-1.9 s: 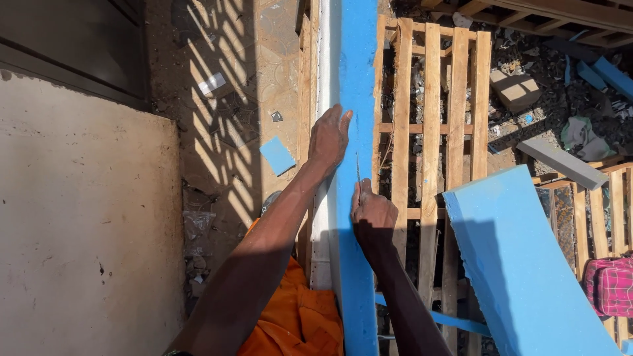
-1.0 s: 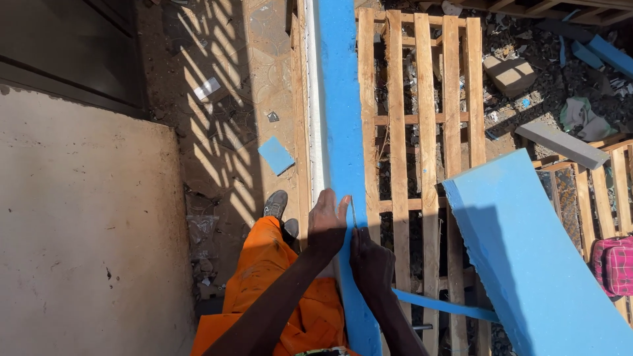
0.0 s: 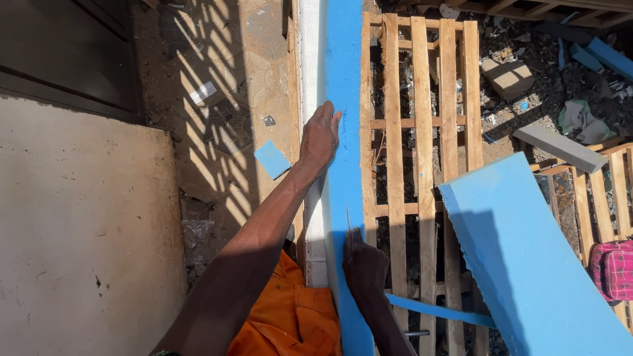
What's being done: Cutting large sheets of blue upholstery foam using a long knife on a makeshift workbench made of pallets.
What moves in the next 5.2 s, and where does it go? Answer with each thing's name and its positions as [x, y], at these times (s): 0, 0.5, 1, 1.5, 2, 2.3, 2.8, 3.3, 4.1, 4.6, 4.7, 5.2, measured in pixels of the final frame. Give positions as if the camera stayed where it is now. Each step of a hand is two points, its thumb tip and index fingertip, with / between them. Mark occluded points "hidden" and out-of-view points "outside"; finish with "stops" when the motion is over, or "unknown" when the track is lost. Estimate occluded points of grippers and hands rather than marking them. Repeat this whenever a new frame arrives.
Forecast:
long blue foam strip: [345, 133] [342, 130] [341, 134] [346, 139] [348, 143] [345, 160] [348, 180] [349, 172] [325, 211] [367, 197] [354, 188] [344, 186]
long thin knife: [349, 225] [349, 231] [346, 243] [346, 287] [350, 272] [345, 312] [346, 323] [376, 345] [400, 324] [423, 305] [396, 310] [394, 319]
left hand: [340, 111]/[335, 118] [346, 211]/[333, 213] [339, 184]/[333, 188] [338, 185]/[334, 189] [346, 258]/[333, 258] [342, 257]/[332, 256] [348, 255]/[336, 255] [348, 262]/[340, 263] [322, 303]/[327, 301] [322, 302]/[309, 297] [320, 295]/[308, 292] [327, 244]/[315, 245]
right hand: [350, 230]/[355, 228] [348, 242]/[353, 240] [345, 251]/[350, 251] [343, 302]/[345, 303] [347, 290]/[350, 287] [343, 331]/[349, 322] [344, 340]/[348, 333] outside [356, 312]/[358, 291] [375, 353]/[414, 337] [360, 349]/[394, 341] [339, 351]/[385, 349]

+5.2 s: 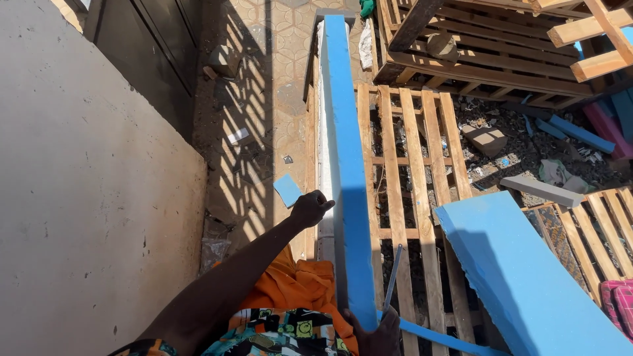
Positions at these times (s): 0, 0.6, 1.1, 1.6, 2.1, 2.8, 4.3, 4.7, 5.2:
long blue foam strip: [348, 163] [337, 119] [339, 94] [339, 86] [338, 92] [339, 81] [336, 89] [342, 120] [342, 138]
long thin knife: [393, 279] [362, 93] [334, 17] [339, 32] [338, 58] [341, 52] [345, 136] [349, 125] [349, 173]
left hand: [334, 203]/[325, 207] [316, 66]/[314, 70] [329, 19]/[326, 33] [329, 17]/[327, 32] [326, 19]/[325, 35] [331, 7]/[324, 25] [329, 60]/[325, 75] [342, 126]/[337, 140] [336, 128]/[334, 141]
right hand: [344, 309]/[386, 311] [359, 114]/[356, 126] [341, 32]/[344, 49] [342, 43]/[345, 60] [339, 64]/[345, 83] [344, 53]/[348, 68] [346, 140]/[350, 144] [349, 135]/[352, 144] [351, 179]/[354, 184]

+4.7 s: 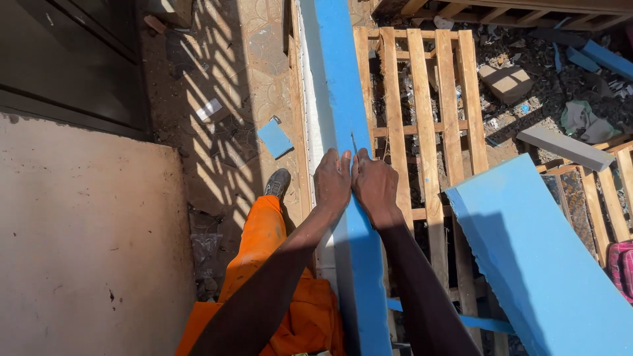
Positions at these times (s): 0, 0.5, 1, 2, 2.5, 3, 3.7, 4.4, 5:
long blue foam strip: [346, 143] [347, 165] [350, 169] [361, 159] [357, 172] [367, 210] [370, 229] [372, 222] [371, 198]
long thin knife: [355, 146] [359, 218] [359, 202] [373, 287] [365, 278] [374, 314] [377, 331] outside [416, 322]
left hand: [346, 155]/[341, 170] [338, 154]/[336, 168] [337, 116]/[333, 129] [365, 192]/[348, 204] [364, 276]/[353, 279] [366, 273]/[357, 267] [371, 326]/[362, 317] [366, 323]/[362, 323] outside
right hand: [357, 164]/[360, 171] [362, 229]/[366, 233] [359, 218]/[363, 218] [372, 308]/[376, 304] [366, 290]/[373, 285] [374, 332]/[378, 324] outside/[384, 352] outside outside

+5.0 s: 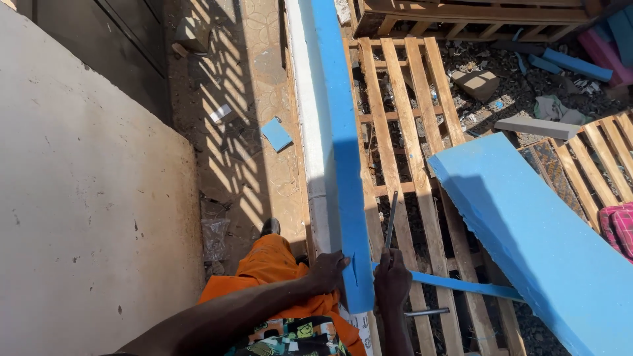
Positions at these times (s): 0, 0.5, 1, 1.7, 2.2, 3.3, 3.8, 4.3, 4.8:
long blue foam strip: [339, 109] [332, 97] [329, 29] [326, 32] [324, 26] [320, 22] [323, 38] [321, 46] [320, 38]
long thin knife: [391, 222] [360, 196] [365, 56] outside outside [324, 9] outside [318, 10] [325, 43]
left hand: [347, 253]/[348, 256] [313, 127]/[302, 134] outside outside outside outside outside outside [325, 12]/[318, 10]
right hand: [386, 256]/[384, 260] [358, 226]/[357, 216] [366, 72]/[374, 64] outside outside [322, 15]/[332, 21] [319, 2]/[326, 8] [319, 18]/[325, 23] [324, 50]/[331, 59]

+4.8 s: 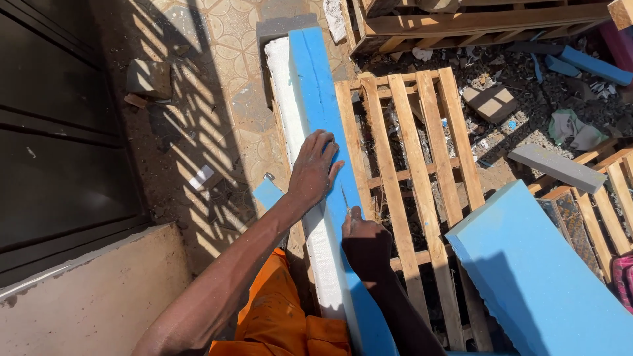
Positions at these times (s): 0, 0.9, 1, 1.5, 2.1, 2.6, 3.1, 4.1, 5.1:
long blue foam strip: [339, 198] [341, 213] [344, 213] [356, 276] [359, 269] [360, 290] [369, 304] [365, 307] [376, 312]
long thin knife: [345, 200] [356, 261] [359, 257] [352, 240] [372, 308] [367, 314] [372, 330] outside outside
left hand: [344, 160]/[333, 153] [318, 161]/[346, 153] [331, 171]/[347, 160] [344, 221]/[353, 214] [335, 229]/[360, 216] [361, 285]/[363, 275] [351, 282]/[373, 273] [361, 341]/[376, 339] outside
right hand: [347, 220]/[354, 218] [361, 276]/[366, 273] [363, 283]/[369, 278] [364, 259]/[364, 249] [381, 325]/[382, 315] [376, 334]/[384, 332] [380, 353]/[384, 334] outside outside

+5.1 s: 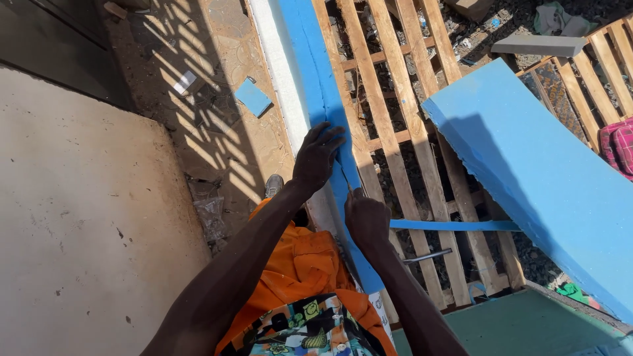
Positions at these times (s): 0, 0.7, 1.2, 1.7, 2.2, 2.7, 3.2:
long blue foam strip: [319, 84] [306, 76] [316, 100] [328, 121] [332, 123] [328, 143] [336, 167]
long thin knife: [347, 182] [351, 235] [353, 221] [360, 243] [366, 266] [372, 295] [378, 315]
left hand: [333, 155]/[339, 144] [316, 162]/[341, 148] [346, 195]/[347, 188] [335, 201]/[356, 187] [328, 206]/[361, 189] [360, 241]/[356, 230] [347, 246]/[366, 235]
right hand: [348, 200]/[357, 196] [353, 244]/[362, 238] [360, 237]/[369, 234] [367, 253]/[373, 247] [370, 277]/[374, 271] [374, 309]/[380, 305] [381, 325]/[389, 347]

